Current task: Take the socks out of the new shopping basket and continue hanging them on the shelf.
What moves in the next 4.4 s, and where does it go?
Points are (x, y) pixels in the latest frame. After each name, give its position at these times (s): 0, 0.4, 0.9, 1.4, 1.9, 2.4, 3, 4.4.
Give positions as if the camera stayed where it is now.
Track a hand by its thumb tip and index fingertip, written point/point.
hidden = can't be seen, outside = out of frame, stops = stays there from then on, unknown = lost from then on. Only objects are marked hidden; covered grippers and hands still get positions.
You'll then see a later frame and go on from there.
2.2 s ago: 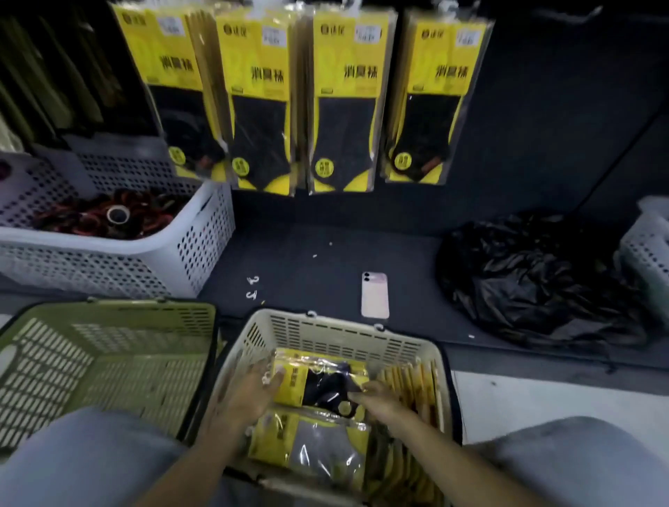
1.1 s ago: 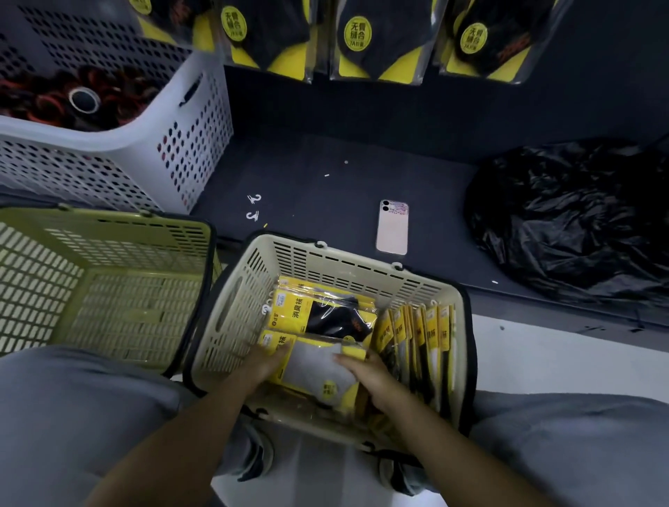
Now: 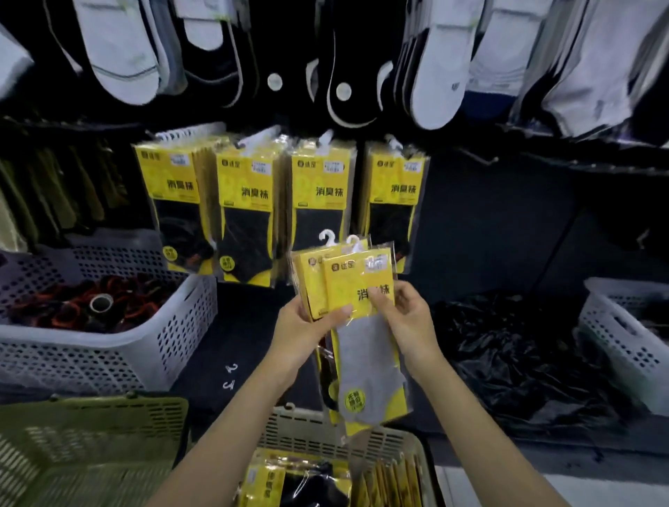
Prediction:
grey sock pack: (366, 340) (404, 303) (413, 243) (389, 223) (399, 241) (399, 241) hidden hidden
black sock pack: (323, 350) (341, 286) (330, 229) (329, 228) (352, 249) (417, 259) (400, 234) (374, 219)
black sock pack: hidden hidden hidden hidden hidden (322, 238) (327, 232) (414, 234)
left hand: (350, 308)/(337, 292) (333, 234)/(335, 238) (311, 168)/(308, 187) (315, 169)/(315, 192) (354, 189)/(344, 191) (307, 171)/(299, 205) (314, 168)/(304, 200) (306, 171)/(291, 205)
right hand: (369, 290)/(372, 289) (425, 254)/(417, 255) (426, 191)/(420, 194) (415, 197)/(418, 206) (375, 191)/(377, 191) (442, 209)/(435, 210) (414, 185)/(411, 193) (429, 173)/(421, 169)

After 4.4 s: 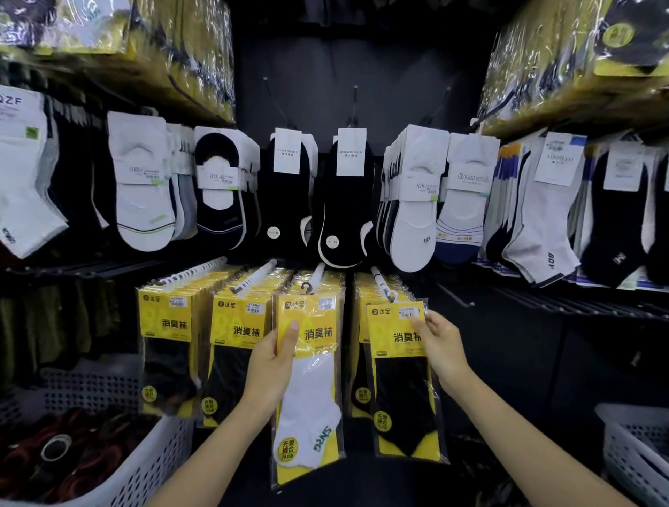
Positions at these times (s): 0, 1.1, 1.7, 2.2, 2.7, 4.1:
black sock pack: (405, 378) (386, 316) hidden hidden hidden hidden
white sock pack with green logo: (307, 389) (379, 427) (396, 379) (384, 364) (383, 354) (383, 354)
left hand: (296, 320)/(281, 355) (378, 353)/(388, 354) (375, 341)/(360, 320) (372, 350)/(351, 329) outside outside
right hand: (413, 315)/(404, 312) (397, 345)/(394, 337) (407, 311)/(403, 311) (399, 327)/(407, 331) outside outside

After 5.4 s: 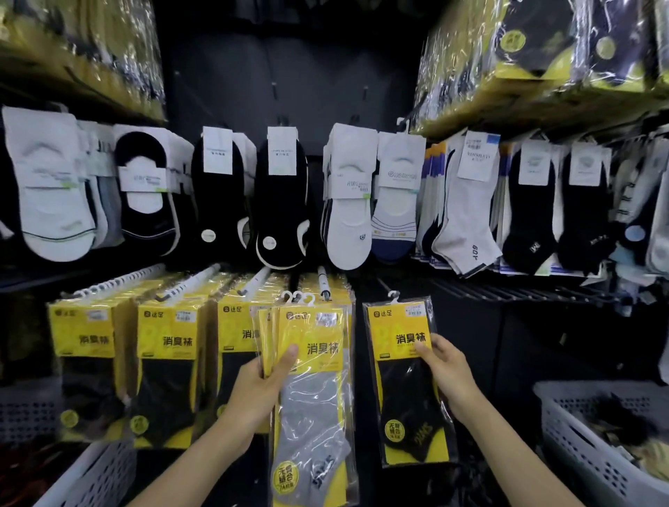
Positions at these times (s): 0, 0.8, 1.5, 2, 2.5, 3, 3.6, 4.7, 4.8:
black sock pack with yellow logo: (410, 382) (383, 338) (385, 305) hidden hidden hidden hidden hidden hidden
grey sock pack with black logo: (311, 406) (312, 418) (369, 413) (406, 376) (387, 362) (387, 362) hidden hidden hidden
black sock pack with yellow logo: hidden hidden (312, 405) (325, 406) (319, 416) (384, 425) (402, 374) (388, 315) (388, 315)
black sock pack with red logo: hidden hidden hidden hidden hidden (330, 401) (325, 400) (391, 413) (405, 404)
left hand: (295, 346)/(301, 350) (298, 362)/(302, 361) (305, 356)/(300, 390) (307, 352)/(309, 376) (305, 359)/(312, 364) (314, 351)/(301, 391) (304, 340)/(294, 379) (377, 351)/(389, 359) (383, 349)/(388, 345)
right hand: (415, 342)/(409, 338) (363, 342)/(359, 343) (400, 356)/(394, 356) (414, 322)/(410, 318) (418, 344)/(418, 349) (401, 355)/(394, 350) (410, 313)/(405, 306) (410, 345)/(406, 343) (425, 342)/(423, 341)

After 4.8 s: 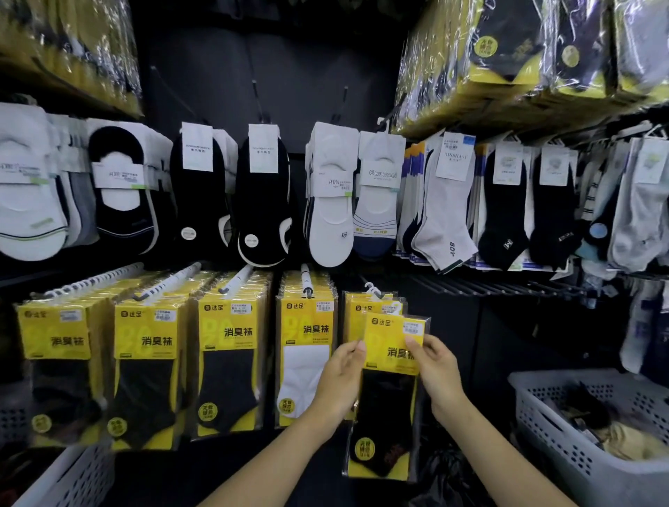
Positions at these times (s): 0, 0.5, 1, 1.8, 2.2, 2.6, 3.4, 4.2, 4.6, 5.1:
black sock pack with red logo: (387, 397) (378, 376) (383, 369) (383, 369) (383, 369) (383, 369) (383, 369) (383, 369) (383, 369) hidden
black sock pack with yellow logo: hidden hidden hidden outside outside outside outside outside (222, 486) (251, 381)
white sock pack with red logo: hidden hidden hidden hidden hidden outside outside outside (277, 490) (299, 379)
black sock pack: hidden hidden hidden hidden hidden hidden outside outside (376, 483) (382, 378)
left hand: (364, 344)/(369, 340) (352, 338)/(346, 329) (302, 452)/(308, 444) outside outside outside outside outside (230, 454)/(228, 440) (255, 343)/(250, 341)
right hand: (405, 336)/(403, 336) (388, 320)/(390, 320) (375, 450)/(379, 451) outside outside outside outside outside (395, 428)/(400, 417) (403, 341)/(405, 335)

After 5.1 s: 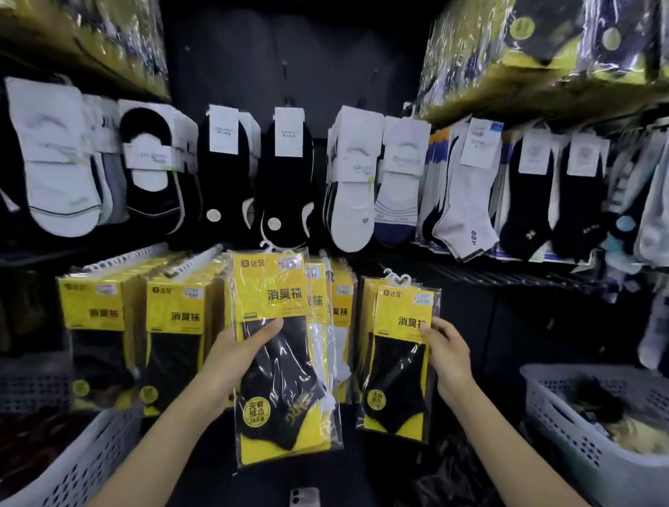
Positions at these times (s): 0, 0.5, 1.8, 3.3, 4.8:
black sock pack with yellow logo: (277, 355) (289, 345) (295, 363) (397, 362) (397, 338)
white sock pack with red logo: (322, 355) (326, 335) (407, 358) hidden hidden
black sock pack: (398, 361) (387, 333) (367, 328) hidden hidden
left hand: (281, 320)/(276, 318) (291, 306)/(284, 303) (299, 324)/(298, 322) (388, 340)/(371, 311) outside
right hand: (421, 325)/(422, 320) (403, 306)/(410, 310) (411, 305)/(406, 304) (408, 310)/(408, 305) outside

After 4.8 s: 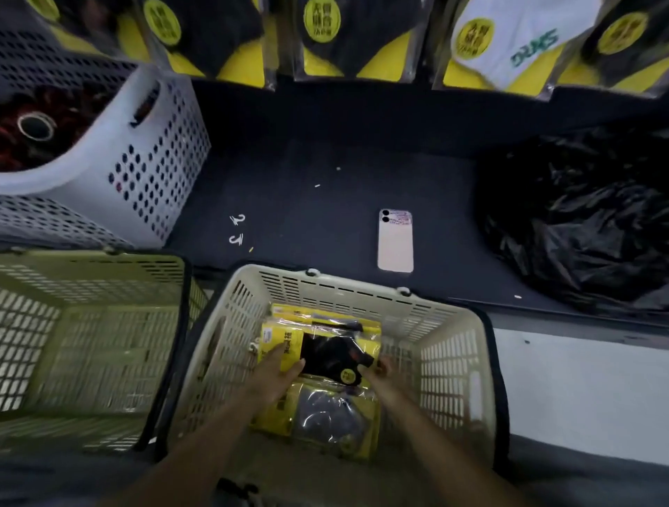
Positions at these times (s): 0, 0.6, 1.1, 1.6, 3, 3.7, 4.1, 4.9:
black sock pack with red logo: (319, 355) (323, 350) (386, 248) outside outside hidden hidden hidden
left hand: (304, 359)/(287, 338) (300, 342)/(281, 341) (346, 249)/(349, 246) outside unknown
right hand: (358, 365)/(376, 354) (346, 342)/(353, 346) (460, 289)/(432, 274) outside outside unknown

